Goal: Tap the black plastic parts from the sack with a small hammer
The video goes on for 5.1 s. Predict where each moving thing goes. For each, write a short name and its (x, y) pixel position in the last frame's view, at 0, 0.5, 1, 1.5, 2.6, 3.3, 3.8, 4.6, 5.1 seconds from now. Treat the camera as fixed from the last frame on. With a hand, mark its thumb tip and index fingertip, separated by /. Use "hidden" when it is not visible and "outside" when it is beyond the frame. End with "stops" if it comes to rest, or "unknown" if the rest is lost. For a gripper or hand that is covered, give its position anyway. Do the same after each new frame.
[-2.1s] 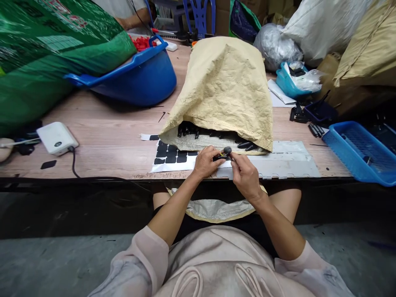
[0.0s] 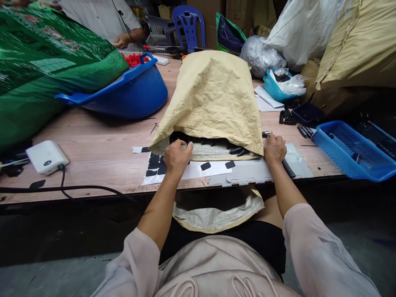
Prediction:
small hammer: (279, 156) (279, 155) (278, 155) (279, 155) (231, 176) (286, 147) (280, 157) stops
black plastic part: (185, 146) (209, 156) (224, 152) (225, 150) (216, 164) (221, 166) (218, 163) hidden hidden
left hand: (193, 145)/(190, 147) (212, 158)/(207, 167) (215, 155)/(224, 148) (220, 154)/(221, 151) (219, 168)/(217, 166) (220, 169)/(219, 164) (219, 166)/(219, 164) (237, 182)/(237, 179) (226, 157)/(226, 154)
right hand: (269, 140)/(268, 136) (270, 140)/(268, 136) (269, 140)/(268, 136) (270, 140)/(268, 136) (227, 169)/(220, 160) (277, 143)/(278, 129) (273, 144)/(271, 137) stops

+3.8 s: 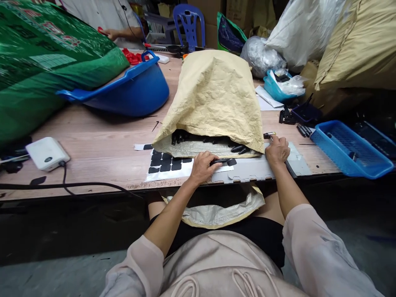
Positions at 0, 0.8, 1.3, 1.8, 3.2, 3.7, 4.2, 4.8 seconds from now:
small hammer: (280, 155) (281, 156) (280, 156) (288, 149) (284, 148) (280, 157) stops
black plastic part: hidden hidden (230, 150) (220, 162) (221, 161) (233, 190) hidden hidden
left hand: (221, 163)/(221, 161) (239, 178)/(238, 176) (228, 155)/(227, 152) (220, 163)/(220, 160) (221, 165)/(220, 162) (229, 191)/(228, 187) unknown
right hand: (273, 143)/(271, 136) (272, 143)/(271, 137) (272, 143)/(271, 137) (283, 140)/(282, 134) (277, 141)/(276, 134) (272, 141)/(270, 136) stops

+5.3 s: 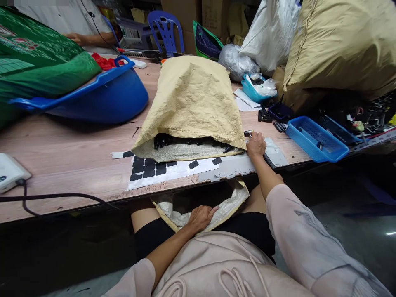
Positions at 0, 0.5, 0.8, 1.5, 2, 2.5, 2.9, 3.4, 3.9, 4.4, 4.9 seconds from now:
small hammer: (260, 151) (260, 152) (259, 151) (261, 151) (261, 152) (262, 151) (261, 151) (272, 144) (223, 174) (221, 177) (265, 146)
black plastic part: hidden hidden hidden hidden hidden hidden (186, 145) (203, 161) (204, 165) (203, 165) (207, 164)
left hand: (217, 206)/(211, 219) (220, 206)/(214, 220) (220, 210)/(216, 219) (231, 205)/(228, 206) (238, 205)/(242, 200) (192, 144)/(191, 140) (188, 147)/(186, 147) (203, 164)/(201, 161) (206, 169)/(204, 166) stops
right hand: (252, 138)/(251, 135) (252, 138)/(251, 135) (252, 138)/(250, 134) (252, 138)/(251, 134) (252, 138)/(251, 134) (252, 138)/(251, 134) (252, 138)/(252, 135) (263, 138)/(262, 132) (214, 168)/(208, 162) (215, 169)/(210, 162) (259, 141)/(258, 135)

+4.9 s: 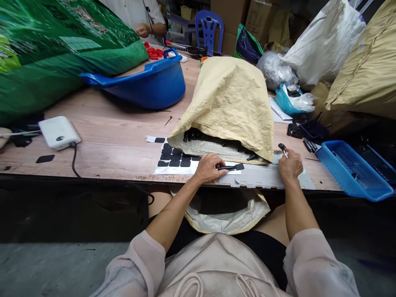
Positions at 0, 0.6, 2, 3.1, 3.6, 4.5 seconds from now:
small hammer: (290, 163) (287, 172) (290, 164) (243, 182) (290, 165) (283, 174)
black plastic part: (227, 167) (230, 206) hidden hidden hidden hidden
left hand: (226, 172)/(224, 169) (227, 207)/(230, 203) (224, 169)/(222, 166) (224, 170)/(223, 166) (225, 169)/(225, 165) (222, 171)/(223, 167)
right hand: (285, 156)/(284, 150) (281, 156)/(279, 150) (286, 156)/(285, 149) (239, 171)/(234, 163) (284, 157)/(284, 149) (277, 156)/(276, 150)

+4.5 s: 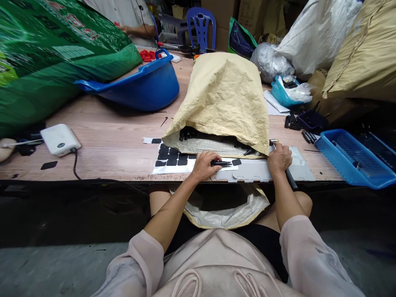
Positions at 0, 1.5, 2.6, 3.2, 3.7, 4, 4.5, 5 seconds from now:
left hand: (220, 167)/(221, 163) (250, 149)/(254, 144) (215, 151)/(224, 142) (198, 133)/(190, 129) (222, 139)/(211, 135) (229, 144)/(222, 138) (223, 157)/(221, 150) (237, 171)/(228, 169)

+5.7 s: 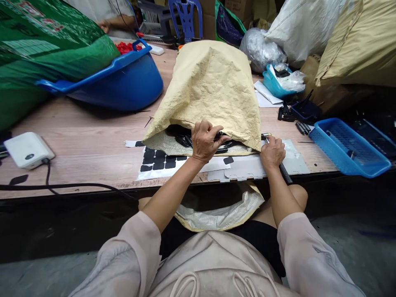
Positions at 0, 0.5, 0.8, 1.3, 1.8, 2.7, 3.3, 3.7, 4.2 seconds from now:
small hammer: (277, 160) (278, 160) (281, 152) (249, 185) (235, 179) (275, 163) (279, 173) stops
black plastic part: (219, 135) (217, 162) (214, 163) (217, 164) (215, 163) (219, 164) hidden hidden hidden
left hand: (231, 135)/(222, 131) (222, 163)/(220, 159) (217, 168)/(215, 159) (219, 168)/(218, 162) (219, 166)/(218, 162) (219, 167)/(218, 163) (220, 201)/(221, 193) (217, 147)/(219, 143) (212, 143)/(211, 141)
right hand: (267, 144)/(268, 138) (267, 144)/(267, 137) (275, 144)/(274, 138) (237, 177)/(235, 168) (226, 172)/(221, 162) (269, 156)/(269, 146) stops

